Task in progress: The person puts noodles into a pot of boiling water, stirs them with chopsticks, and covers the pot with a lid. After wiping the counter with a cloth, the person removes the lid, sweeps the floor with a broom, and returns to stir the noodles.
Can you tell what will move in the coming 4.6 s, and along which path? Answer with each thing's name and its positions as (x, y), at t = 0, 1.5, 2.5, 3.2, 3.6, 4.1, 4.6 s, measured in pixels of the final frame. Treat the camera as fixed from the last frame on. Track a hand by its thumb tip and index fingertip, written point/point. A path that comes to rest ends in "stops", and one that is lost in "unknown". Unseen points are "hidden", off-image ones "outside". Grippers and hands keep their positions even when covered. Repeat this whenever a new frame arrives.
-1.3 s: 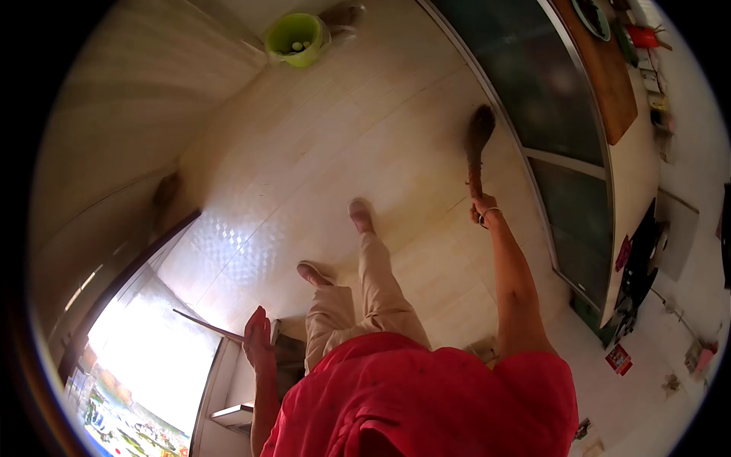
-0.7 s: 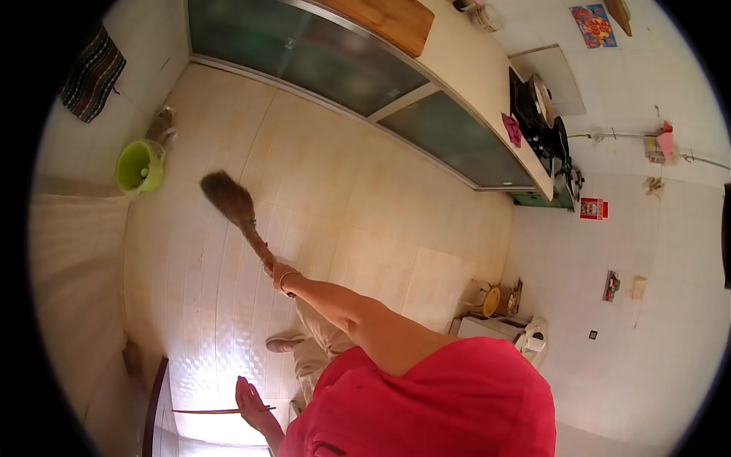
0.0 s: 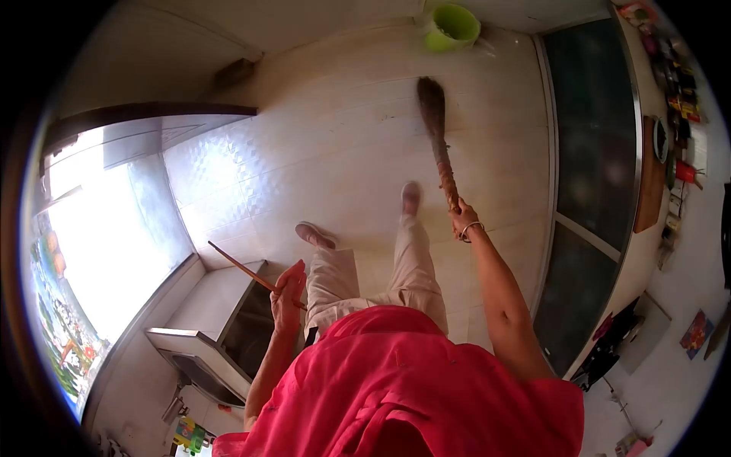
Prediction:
straw broom: (437, 139) (157, 257) (99, 217) (95, 221) (100, 244) (82, 223) (88, 227)
pair of wooden chopsticks: (256, 275) (150, 349) (107, 315) (108, 325) (104, 328) (97, 312) (96, 312)
left hand: (294, 279)/(298, 267) (148, 333)/(146, 324) (104, 299)/(104, 293) (104, 312)/(104, 307) (101, 314)/(100, 309) (94, 299)/(94, 294) (94, 299)/(94, 294)
right hand: (449, 212)/(457, 197) (169, 265)/(172, 263) (100, 201)/(100, 196) (88, 209)/(90, 204) (93, 228)/(95, 223) (80, 221)/(83, 214) (83, 219)/(87, 215)

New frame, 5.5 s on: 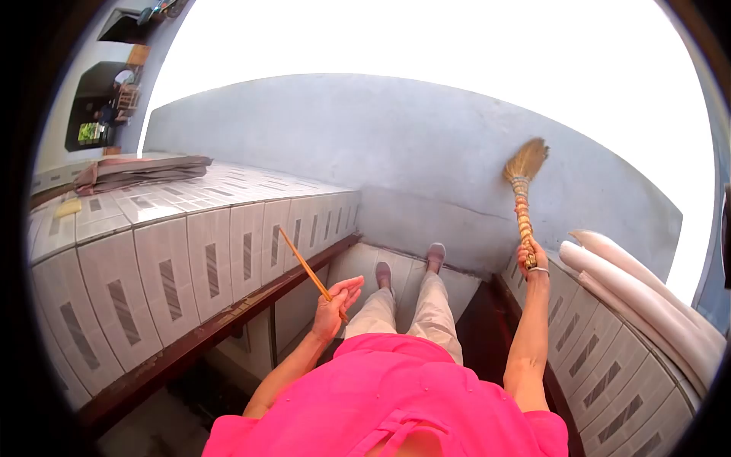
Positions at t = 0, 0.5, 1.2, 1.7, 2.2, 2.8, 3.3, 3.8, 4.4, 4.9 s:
straw broom: (521, 197) (538, 238) (483, 245) (369, 329) (312, 389) (316, 433) outside outside hidden hidden
pair of wooden chopsticks: (311, 272) (305, 278) (318, 331) (337, 394) (358, 433) outside outside outside outside outside
dark red door: (489, 337) (489, 337) (489, 337) (489, 337) (489, 337) (489, 337) (489, 337) outside outside outside
left hand: (345, 290)/(357, 280) (335, 299)/(347, 288) (333, 351)/(338, 342) (352, 403)/(355, 397) (368, 432)/(368, 427) outside outside outside outside outside
right hand: (532, 237)/(523, 244) (539, 278)/(531, 282) (498, 296)/(498, 286) (415, 347)/(416, 345) (320, 383)/(323, 379) (307, 427)/(307, 424) outside/(345, 455) outside outside outside

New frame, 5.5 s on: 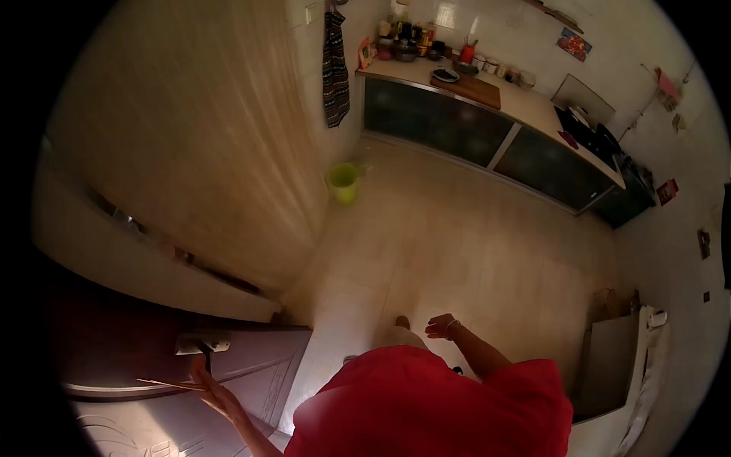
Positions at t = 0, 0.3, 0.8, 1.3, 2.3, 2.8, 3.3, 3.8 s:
pair of wooden chopsticks: (177, 384) (240, 352) (400, 246) (403, 242) (583, 178) (597, 134) (606, 124) (591, 120)
dark red door: (171, 383) (318, 311) (318, 311) (318, 311) hidden hidden hidden hidden
left hand: (199, 372)/(200, 361) (273, 314)/(279, 302) (405, 235)/(426, 231) (406, 229)/(428, 224) (455, 226)/(451, 230) (495, 159)/(490, 162) (521, 145)/(518, 148) (520, 144)/(518, 147)
right hand: (429, 319)/(425, 322) (444, 293)/(441, 296) (436, 260)/(427, 241) (424, 253)/(420, 243) (596, 185)/(592, 183) (608, 142)/(604, 140) (612, 127)/(610, 127) (595, 119)/(593, 120)

